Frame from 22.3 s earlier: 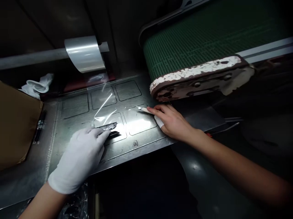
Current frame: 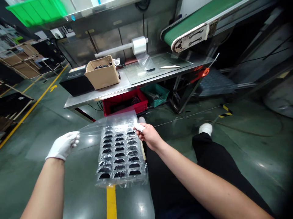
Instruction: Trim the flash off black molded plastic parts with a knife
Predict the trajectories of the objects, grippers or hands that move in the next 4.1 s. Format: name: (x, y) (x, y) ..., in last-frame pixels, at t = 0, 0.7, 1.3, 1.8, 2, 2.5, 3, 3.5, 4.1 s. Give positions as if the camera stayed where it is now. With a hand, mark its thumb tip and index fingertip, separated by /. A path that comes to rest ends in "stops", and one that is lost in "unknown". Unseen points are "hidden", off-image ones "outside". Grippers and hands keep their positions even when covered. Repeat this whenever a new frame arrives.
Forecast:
clear plastic sheet: (110, 128) (113, 136) (118, 142) (102, 112) (98, 110) (110, 146) (120, 146) (120, 145) (118, 147)
right hand: (134, 126)/(133, 130) (140, 139)/(139, 143) (140, 146)/(140, 153) (131, 102)/(130, 108) (132, 100)/(130, 107) (143, 167)/(142, 173) (145, 188)/(147, 187) (146, 191)/(149, 188) (148, 186)/(149, 182)

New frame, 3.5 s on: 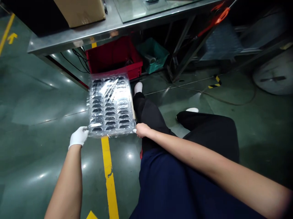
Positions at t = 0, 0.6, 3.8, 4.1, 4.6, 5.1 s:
left hand: (89, 130)/(86, 129) (88, 129)/(86, 128) (134, 98)/(132, 91) (133, 100)/(127, 93) (123, 93)/(114, 89) (109, 89)/(101, 87)
right hand: (134, 136)/(136, 135) (135, 133)/(136, 131) (160, 71)/(160, 70) (137, 81)/(130, 80) (129, 95)/(121, 93) (128, 96)/(122, 93)

